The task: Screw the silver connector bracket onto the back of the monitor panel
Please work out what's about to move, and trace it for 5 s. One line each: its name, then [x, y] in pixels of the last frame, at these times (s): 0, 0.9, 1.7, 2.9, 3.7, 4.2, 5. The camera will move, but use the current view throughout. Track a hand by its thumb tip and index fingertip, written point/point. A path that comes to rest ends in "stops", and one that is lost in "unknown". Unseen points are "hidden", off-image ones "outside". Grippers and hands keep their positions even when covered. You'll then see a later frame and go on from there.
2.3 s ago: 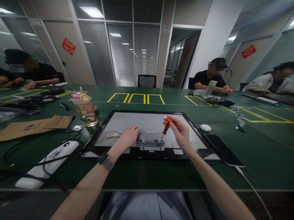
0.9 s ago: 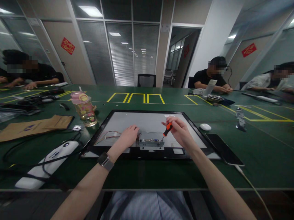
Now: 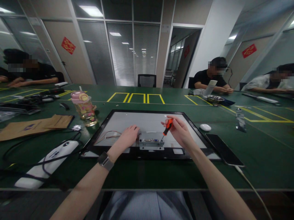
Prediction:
right hand: [173, 120]/[167, 120] [174, 119]/[168, 118] [168, 123]/[167, 119] [174, 120]/[168, 120] stops

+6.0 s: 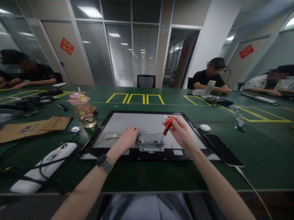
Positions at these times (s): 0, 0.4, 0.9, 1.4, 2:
right hand: [173, 120]/[168, 118] [174, 120]/[169, 119] [167, 124]/[166, 117] stops

